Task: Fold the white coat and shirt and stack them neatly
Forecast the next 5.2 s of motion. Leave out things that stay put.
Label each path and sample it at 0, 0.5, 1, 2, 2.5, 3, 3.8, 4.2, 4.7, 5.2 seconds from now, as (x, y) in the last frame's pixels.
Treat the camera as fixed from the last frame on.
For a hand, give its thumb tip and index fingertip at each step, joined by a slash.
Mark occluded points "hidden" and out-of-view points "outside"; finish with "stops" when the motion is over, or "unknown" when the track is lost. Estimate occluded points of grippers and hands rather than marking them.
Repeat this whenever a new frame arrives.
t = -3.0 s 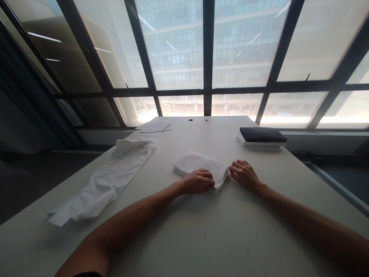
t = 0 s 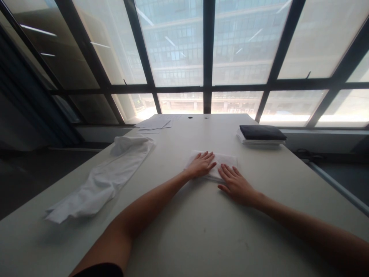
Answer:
folded white garment: (213, 167) (213, 167) (213, 167) (212, 166) (213, 166) (213, 164) (213, 150) (229, 146) (262, 122) (262, 127)
left hand: (216, 163)/(215, 155) (213, 166)/(209, 154) (213, 166)/(210, 155) (190, 154)/(190, 155) (196, 160)/(189, 163) unknown
right hand: (218, 186)/(218, 169) (215, 168)/(215, 159) (212, 161)/(212, 153) (239, 155)/(239, 150) (234, 158)/(233, 154) (236, 158)/(237, 150) (230, 155)/(230, 149) (247, 145)/(250, 140) (277, 120)/(281, 118) (276, 125)/(278, 125)

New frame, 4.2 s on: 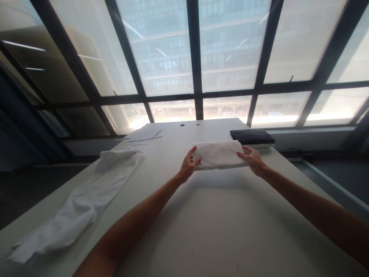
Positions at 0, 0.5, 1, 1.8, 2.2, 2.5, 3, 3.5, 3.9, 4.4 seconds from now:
folded white garment: (219, 155) (251, 127) (252, 131) stops
left hand: (203, 158)/(196, 147) (235, 131)/(232, 126) (238, 135)/(237, 131) (215, 152)/(214, 146) (189, 166)/(191, 160) (183, 174)/(186, 168) stops
right hand: (236, 152)/(240, 147) (265, 124)/(268, 122) (265, 129)/(267, 128) (231, 148)/(231, 141) (201, 162)/(202, 157) (193, 167)/(192, 164) stops

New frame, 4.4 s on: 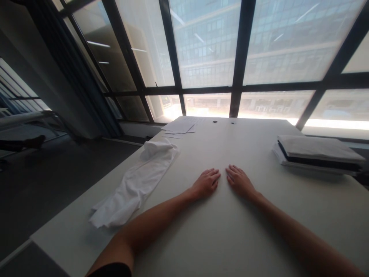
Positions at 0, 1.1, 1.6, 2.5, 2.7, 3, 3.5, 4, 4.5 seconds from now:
white long-sleeved shirt: (138, 179) (147, 176) (146, 175) (161, 191) (164, 187) (169, 182) (203, 184) (212, 185) (219, 185)
left hand: (218, 183)/(222, 175) (149, 167)/(144, 164) (140, 164)/(141, 161) (207, 212)/(210, 196) (169, 176)/(172, 169) (175, 178)/(176, 168) (215, 182)/(215, 171) (219, 187)/(220, 176) (218, 201)/(217, 186)
right hand: (229, 177)/(226, 169) (231, 179)/(228, 172) (231, 179)/(228, 172) (231, 179)/(227, 172) (231, 179)/(227, 172) (231, 178)/(227, 172) (231, 179)/(224, 175) (232, 172)/(232, 162) (241, 159)/(247, 148)

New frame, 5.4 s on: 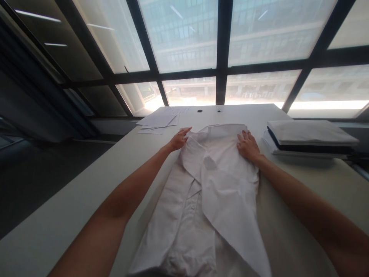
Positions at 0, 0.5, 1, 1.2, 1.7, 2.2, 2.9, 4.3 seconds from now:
left hand: (187, 137)/(191, 128) (181, 135)/(183, 129) (179, 135)/(174, 128) (177, 132)/(169, 124) (187, 137)/(190, 139) (185, 138)/(187, 138) (184, 160)/(185, 153) (162, 166)/(157, 157)
right hand: (238, 143)/(237, 136) (239, 142)/(240, 139) (238, 145)/(242, 141) (238, 145)/(241, 141) (238, 145)/(240, 141) (233, 143)/(234, 137) (206, 162)/(206, 151) (238, 162)/(234, 160)

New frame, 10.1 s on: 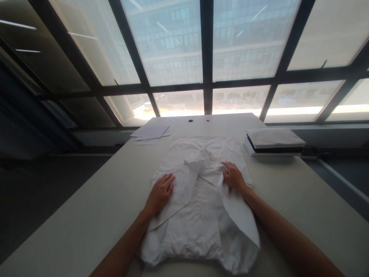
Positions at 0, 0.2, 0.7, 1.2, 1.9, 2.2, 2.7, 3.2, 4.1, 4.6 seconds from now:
white long-sleeved shirt: (201, 191) (201, 191) (201, 191) (201, 191) (201, 191) (201, 191) (201, 191) (200, 190) (198, 198) (198, 199)
right hand: (225, 169)/(221, 162) (225, 169)/(221, 162) (224, 169)/(221, 162) (224, 169)/(220, 163) (224, 169)/(220, 163) (224, 169)/(221, 163) (224, 168)/(221, 161) (233, 169)/(233, 164) (246, 235)/(233, 208) (272, 234)/(251, 213)

